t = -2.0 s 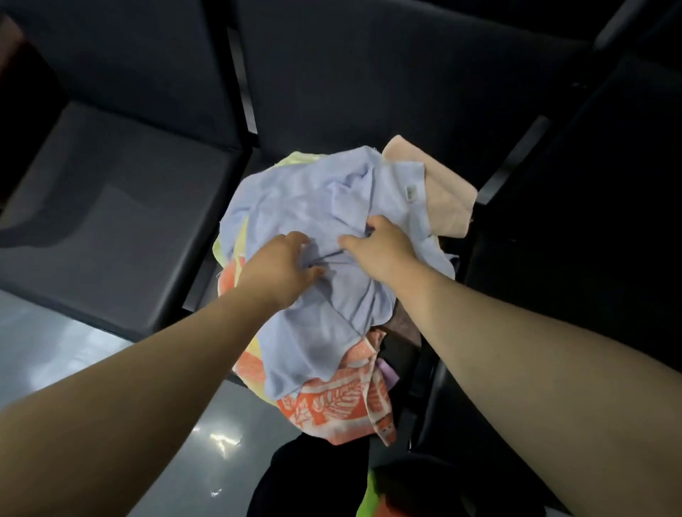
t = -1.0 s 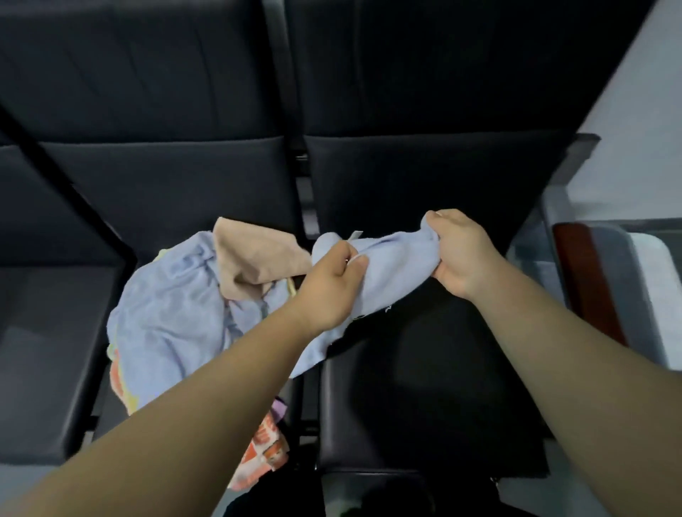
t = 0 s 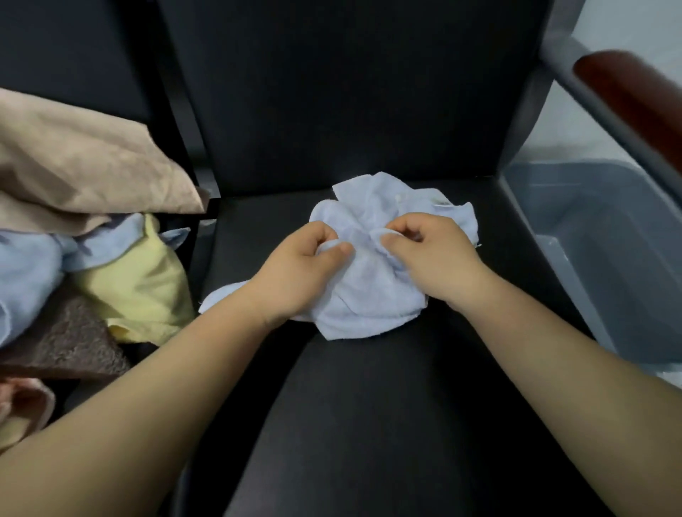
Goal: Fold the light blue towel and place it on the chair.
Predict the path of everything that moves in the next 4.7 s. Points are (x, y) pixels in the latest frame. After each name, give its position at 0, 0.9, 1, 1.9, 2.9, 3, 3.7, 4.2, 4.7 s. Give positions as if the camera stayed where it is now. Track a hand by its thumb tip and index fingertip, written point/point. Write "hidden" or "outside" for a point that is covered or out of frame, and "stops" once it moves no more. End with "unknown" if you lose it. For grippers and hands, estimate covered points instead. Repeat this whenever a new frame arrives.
light blue towel: (368, 256) (364, 324) (353, 310) (334, 383) (343, 400) (343, 402) (328, 420) (328, 398) (332, 402)
left hand: (349, 244)/(334, 257) (352, 374)/(343, 356) (379, 402)/(385, 360) (356, 353)/(342, 336) (304, 415)/(296, 399) (289, 418)/(276, 414) (296, 376)/(248, 378) (293, 354)/(290, 348) (318, 365)/(319, 346)
right hand: (382, 234)/(380, 242) (429, 346)/(398, 345) (437, 328)/(406, 309) (390, 357)/(399, 354) (414, 394)/(433, 360) (406, 378)/(429, 358) (382, 428)/(409, 416) (391, 413)/(416, 384) (398, 425)/(394, 389)

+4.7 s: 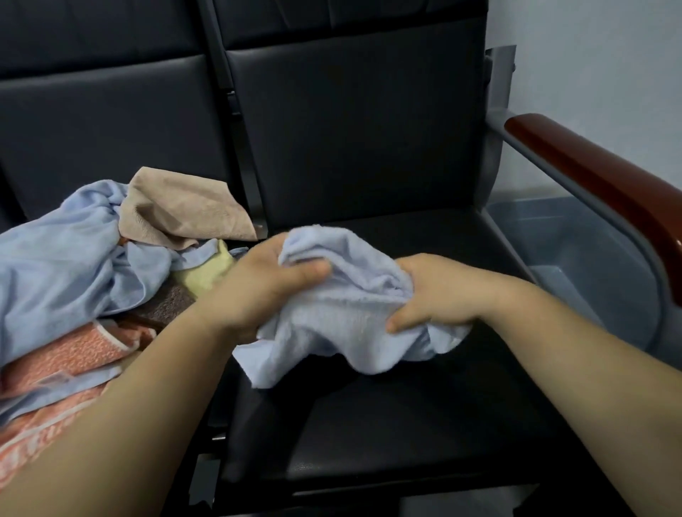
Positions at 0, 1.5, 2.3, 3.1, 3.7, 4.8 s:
light blue towel: (343, 307) (387, 241) (371, 262) (356, 138) (358, 319) (356, 358)
left hand: (333, 266)/(334, 265) (339, 195)/(325, 188) (283, 196)/(288, 190) (284, 167)/(268, 142) (313, 318)/(289, 313) (266, 325)/(259, 319)
right hand: (386, 327)/(384, 309) (450, 170)/(484, 164) (457, 225)/(428, 194) (450, 139)/(446, 138) (406, 319)/(433, 303) (417, 298)/(403, 292)

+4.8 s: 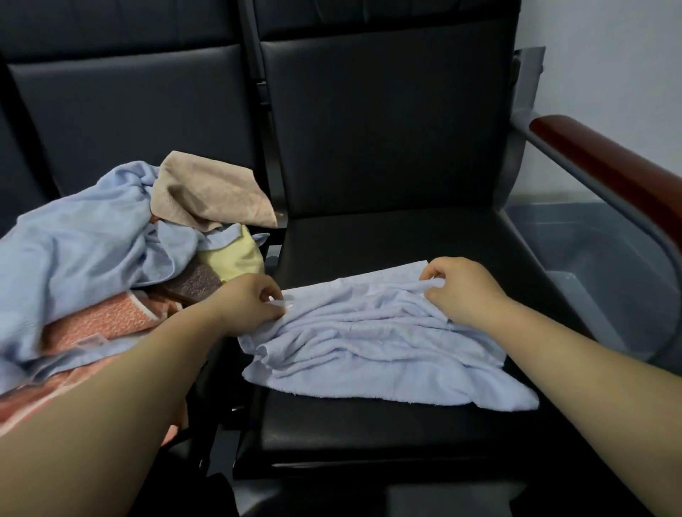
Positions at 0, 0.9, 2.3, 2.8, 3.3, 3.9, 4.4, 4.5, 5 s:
light blue towel: (373, 343) (373, 344) (379, 346) (375, 350) (375, 343) (379, 329) (380, 320) (384, 313) (390, 301)
left hand: (287, 307)/(281, 301) (284, 290)/(278, 301) (298, 284)/(284, 295) (296, 290)/(290, 288) (301, 277)/(294, 272) (302, 268)/(291, 275) (294, 267)/(289, 274) (289, 264)/(285, 270) (267, 254)/(264, 260)
right hand: (435, 290)/(422, 283) (417, 278)/(416, 291) (422, 273)/(417, 271) (425, 268)/(423, 267) (429, 264)/(429, 270) (443, 243)/(446, 256) (450, 236)/(458, 230) (459, 228)/(464, 223) (486, 223)/(487, 220)

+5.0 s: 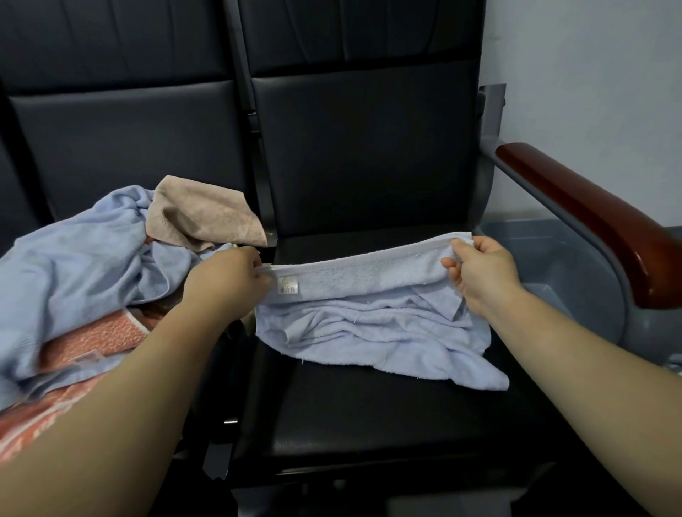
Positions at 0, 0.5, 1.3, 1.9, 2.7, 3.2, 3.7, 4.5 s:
light blue towel: (373, 312) (362, 273) (362, 275) (370, 329) (370, 320) (373, 316) (371, 310) (374, 306)
left hand: (258, 270)/(255, 277) (249, 230)/(253, 224) (266, 277)/(266, 286) (263, 292)/(264, 301) (288, 304)/(287, 295) (280, 285)/(282, 282) (282, 259)/(283, 261) (297, 270)/(284, 269)
right hand: (457, 239)/(459, 236) (437, 204)/(438, 199) (444, 279)/(449, 294) (454, 306)/(453, 305) (437, 264)/(437, 268) (465, 264)/(471, 277) (455, 262)/(457, 271) (444, 268)/(459, 250)

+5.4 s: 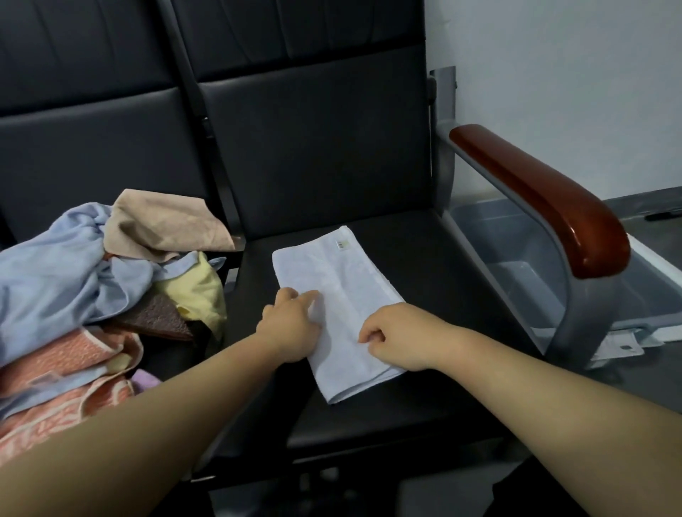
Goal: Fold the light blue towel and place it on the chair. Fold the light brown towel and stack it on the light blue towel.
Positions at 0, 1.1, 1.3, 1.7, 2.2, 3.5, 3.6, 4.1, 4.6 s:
light blue towel: (339, 311) (321, 333) (324, 330) (324, 313) (318, 309) (400, 226) stops
light brown towel: (163, 225) (163, 225) (163, 225) (163, 225) (163, 225) (163, 225) (163, 225) (151, 216) (177, 234)
left hand: (316, 321)/(316, 290) (257, 332)/(258, 327) (252, 307)/(248, 297) (263, 277)/(256, 277) (301, 319)/(299, 303) (282, 283)/(276, 261) (218, 269)/(216, 253) (98, 260)/(83, 244) (139, 224)/(141, 213)
right hand: (375, 338)/(357, 337) (365, 322)/(359, 320) (364, 294)/(353, 286) (355, 270)/(362, 257) (345, 306)/(347, 295) (311, 291)/(310, 266) (258, 300)/(260, 278) (104, 232)/(125, 241) (144, 184)/(151, 203)

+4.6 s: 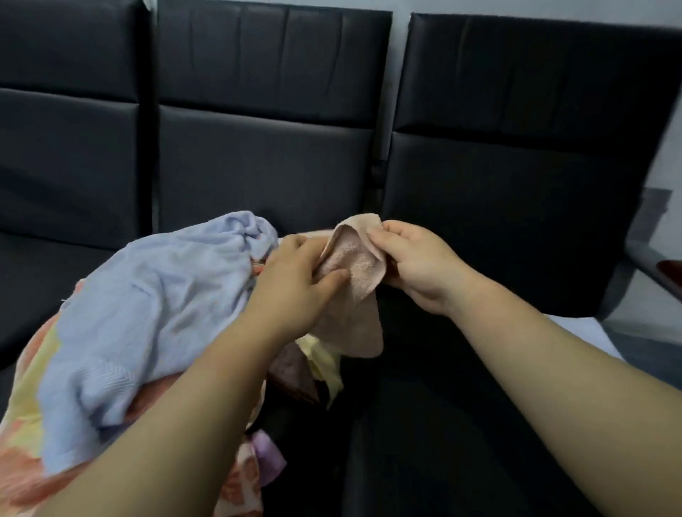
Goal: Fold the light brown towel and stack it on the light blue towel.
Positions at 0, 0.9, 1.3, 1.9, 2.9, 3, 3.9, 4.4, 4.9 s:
light brown towel: (350, 282) (521, 449) (493, 431) (469, 354) (449, 445) (451, 443) (453, 437) (455, 417) (483, 424)
left hand: (344, 270)/(338, 255) (511, 380)/(499, 386) (408, 362)/(403, 369) (392, 365)/(386, 375) (369, 376)/(372, 389) (371, 374)/(375, 388) (401, 386)/(378, 365) (497, 459)/(455, 428) (488, 466)/(483, 433)
right hand: (364, 229)/(360, 251) (619, 426)/(622, 434) (602, 391)/(581, 380) (578, 391)/(562, 388) (557, 424)/(562, 441) (556, 419)/(560, 437) (542, 414)/(562, 390) (549, 446)/(533, 441) (543, 471)/(538, 485)

